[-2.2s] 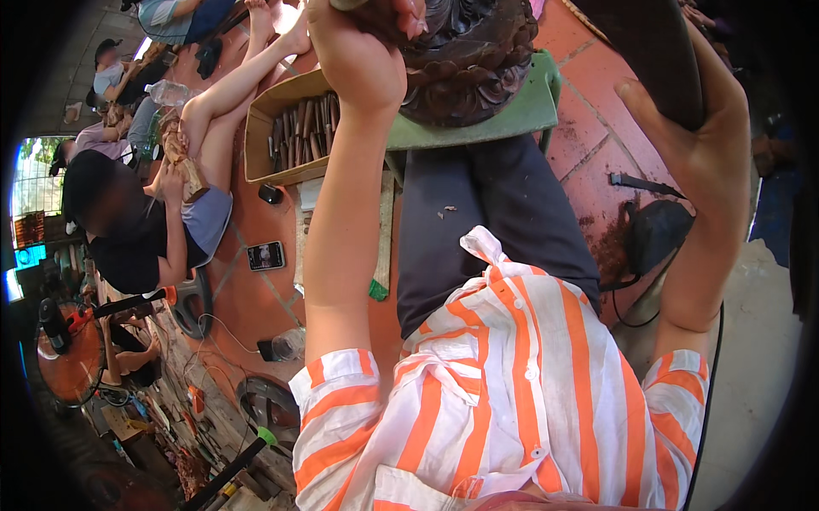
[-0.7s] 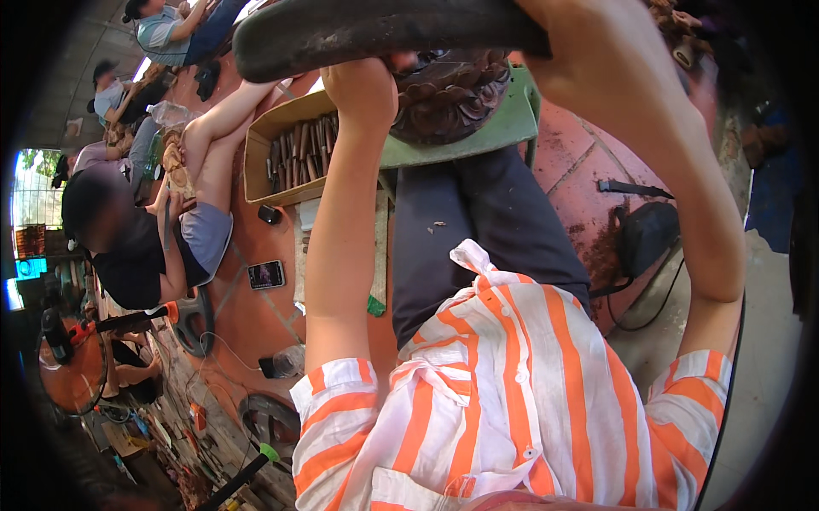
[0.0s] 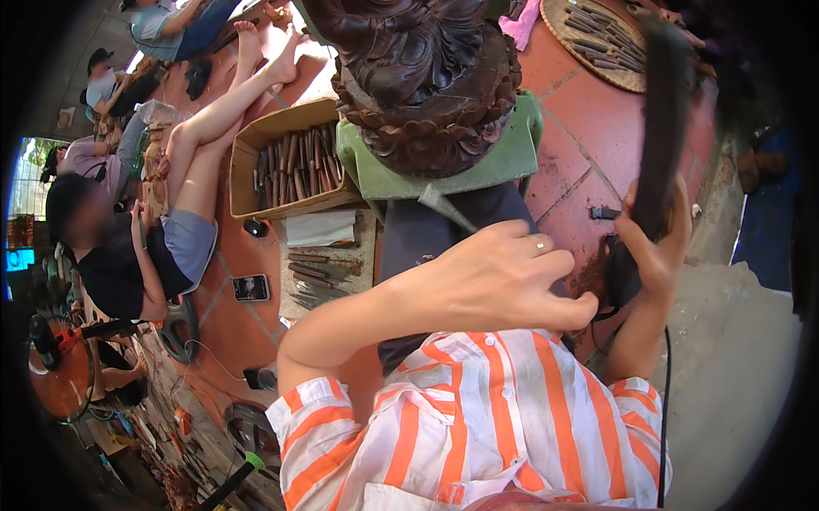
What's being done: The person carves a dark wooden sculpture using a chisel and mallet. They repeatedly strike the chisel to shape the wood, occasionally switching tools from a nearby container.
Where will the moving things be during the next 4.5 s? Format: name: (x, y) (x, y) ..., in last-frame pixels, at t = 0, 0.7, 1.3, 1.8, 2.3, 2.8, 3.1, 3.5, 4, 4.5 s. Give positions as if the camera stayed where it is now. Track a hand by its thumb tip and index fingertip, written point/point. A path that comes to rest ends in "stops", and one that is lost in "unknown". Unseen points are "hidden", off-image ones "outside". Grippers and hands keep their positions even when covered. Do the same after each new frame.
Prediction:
dark wooden Buddha statue: (420, 64) (420, 64) (420, 64) (420, 64) (420, 64) (420, 64) (421, 44) (442, 48) (419, 43) (419, 43)
wood-handled chisel: (493, 243) (507, 155) (508, 157) (505, 152) (477, 170) (301, 141) (322, 135) (343, 155) (533, 226) (545, 144)
dark wooden club mallet: (658, 147) (608, 222) (601, 225) (597, 213) (596, 262) (566, 91) (546, 61) (564, 48) (634, 162) (627, 184)
left hand: (553, 314)/(564, 297) (571, 178)/(548, 175) (568, 172)/(546, 172) (561, 172)/(539, 174) (556, 195)/(525, 193) (318, 75)/(326, 92) (337, 75)/(342, 95) (363, 94)/(366, 117) (589, 266)/(605, 251) (618, 168)/(582, 162)
right hand: (620, 216)/(644, 169) (548, 231)/(567, 229) (547, 214)/(558, 216) (541, 202)/(553, 203) (532, 210)/(548, 215) (523, 139)/(531, 125) (504, 103)/(518, 101) (526, 75)/(537, 75) (591, 190)/(603, 170) (577, 209)/(585, 206)

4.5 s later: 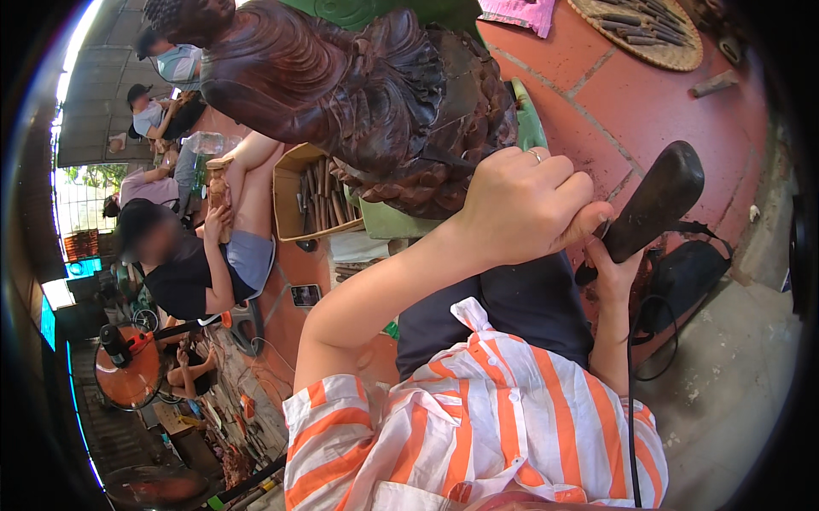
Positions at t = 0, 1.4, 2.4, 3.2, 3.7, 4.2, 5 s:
wood-handled chisel: (512, 189) (495, 176) (499, 186) (501, 185) (492, 191) (471, 202) (460, 199)
dark wooden club mallet: (650, 204) (609, 193) (669, 231) (666, 258) (612, 236) (591, 244) (537, 267)
left hand: (607, 209)/(562, 203) (582, 186)/(550, 194) (586, 192)/(560, 196) (581, 191)/(554, 196) (564, 210)/(534, 213) (545, 219)/(517, 222) (522, 220)/(501, 225)
right hand: (589, 237)/(598, 233) (572, 218)/(584, 213) (588, 233)/(606, 234) (578, 232)/(592, 226) (569, 227)/(584, 231) (557, 230)/(571, 236) (540, 233)/(560, 248)

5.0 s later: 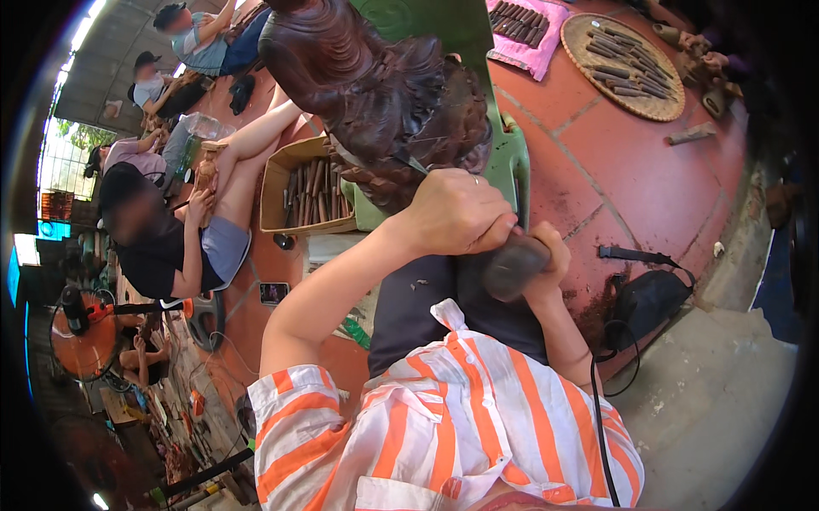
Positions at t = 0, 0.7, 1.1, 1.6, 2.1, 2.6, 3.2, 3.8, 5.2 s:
wood-handled chisel: (458, 194) (469, 221) (451, 217) (442, 208) (443, 206) (437, 212) (430, 207) (425, 207) (437, 203)
dark wooden club mallet: (516, 266) (607, 258) (605, 282) (588, 297) (575, 305) (535, 309) (539, 331) (536, 331) (542, 301)
left hand: (510, 217)/(490, 221) (522, 286)/(507, 258) (510, 295)/(485, 261) (503, 238)/(473, 234) (498, 230)/(476, 230) (487, 235)/(465, 237) (474, 234)/(456, 234) (468, 230)/(450, 233) (488, 231)/(466, 231)
right hand: (520, 236)/(537, 250) (530, 244)/(550, 247) (534, 278)/(554, 266) (511, 284)/(539, 270) (503, 256)/(522, 251) (499, 259)/(521, 260) (490, 256)/(515, 259) (485, 260)/(514, 262) (487, 265)/(513, 261)

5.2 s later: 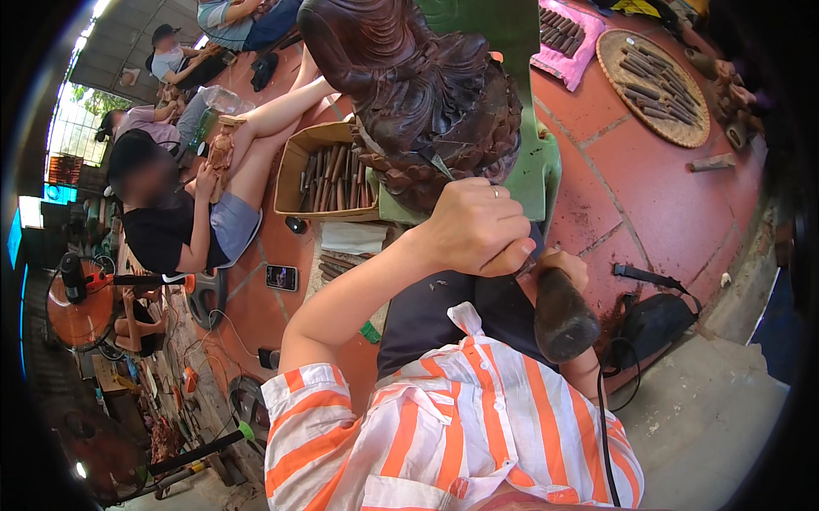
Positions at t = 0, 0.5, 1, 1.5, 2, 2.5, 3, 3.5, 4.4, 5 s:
wood-handled chisel: (476, 204) (476, 201) (476, 205) (475, 202) (471, 199) (468, 195) (470, 190) (462, 190) (462, 181) (463, 229)
dark wooden club mallet: (563, 313) (572, 310) (555, 313) (585, 337) (537, 274) (539, 264) (596, 308) (534, 254) (538, 222) (587, 292)
left hand: (526, 239)/(502, 236) (528, 229)/(506, 231) (527, 234)/(501, 235) (528, 230)/(501, 231) (520, 224)/(500, 226) (518, 220)/(500, 219) (513, 210)/(498, 209) (511, 206)/(495, 208) (507, 190)/(495, 193) (527, 272)/(494, 259)
right hand: (513, 271)/(539, 270) (513, 270)/(533, 261) (516, 265)/(536, 266) (514, 268)/(538, 266) (520, 269)/(536, 262) (510, 263)/(533, 261) (515, 257)/(533, 257) (516, 252)/(530, 250) (501, 240)/(515, 227) (511, 263)/(532, 265)

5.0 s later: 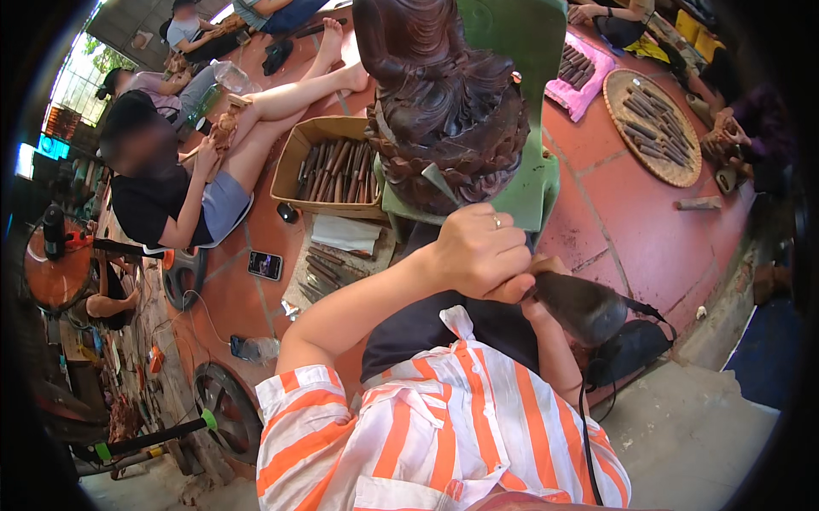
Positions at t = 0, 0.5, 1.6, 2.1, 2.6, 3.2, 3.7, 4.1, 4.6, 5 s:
wood-handled chisel: (479, 230) (485, 201) (476, 201) (474, 200) (476, 195) (498, 227) (477, 201) (475, 196) stops
dark wooden club mallet: (578, 304) (565, 285) (557, 320) (530, 302) (564, 323) (588, 306) (570, 305) (560, 309) (508, 286) (569, 301)
left hand: (536, 275)/(502, 262) (528, 224)/(509, 225) (514, 218)/(494, 223) (510, 215)/(490, 219) (511, 214)/(494, 216) (539, 301)/(509, 277) (521, 227)/(498, 227) (514, 214)/(495, 221) (506, 217)/(487, 220) (513, 209)/(495, 215)

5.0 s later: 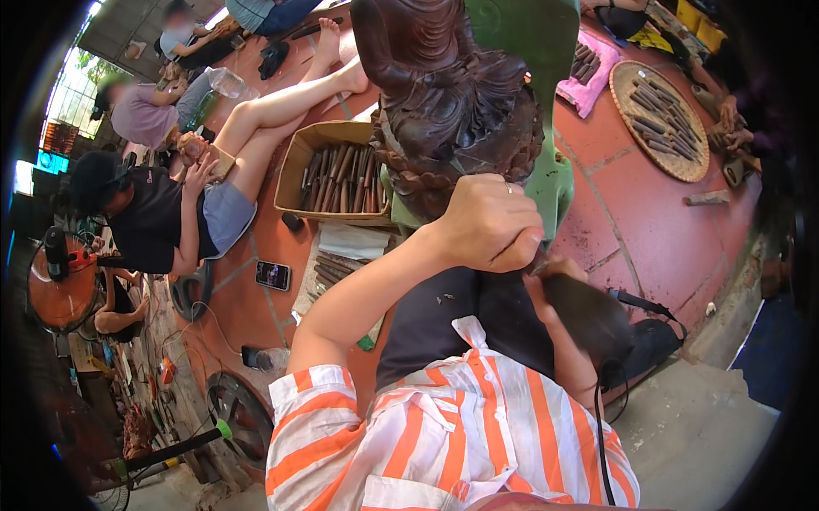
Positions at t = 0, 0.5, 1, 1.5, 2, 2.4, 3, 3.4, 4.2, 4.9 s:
wood-handled chisel: (491, 211) (468, 228) (471, 222) (469, 222) (469, 223) (467, 221) (464, 220) (459, 250) (466, 222) (450, 217)
dark wooden club mallet: (585, 314) (543, 346) (531, 354) (525, 361) (517, 341) (539, 366) (511, 315) (549, 352) (502, 312) (479, 302)
left hand: (532, 230)/(514, 235) (506, 277)/(480, 262) (508, 268)/(486, 257) (506, 269)/(483, 256) (502, 267)/(483, 256) (500, 258)/(479, 249) (493, 255)/(478, 247) (498, 312)/(471, 292) (500, 259)/(480, 253) (479, 260)/(462, 249)
right hand: (525, 273)/(547, 279) (503, 299)/(531, 299) (503, 295)/(532, 298) (507, 285)/(532, 295) (505, 289)/(534, 296) (505, 286)/(534, 293) (509, 274)/(537, 282) (512, 293)/(541, 299) (504, 285)/(530, 292) (507, 279)/(536, 293)

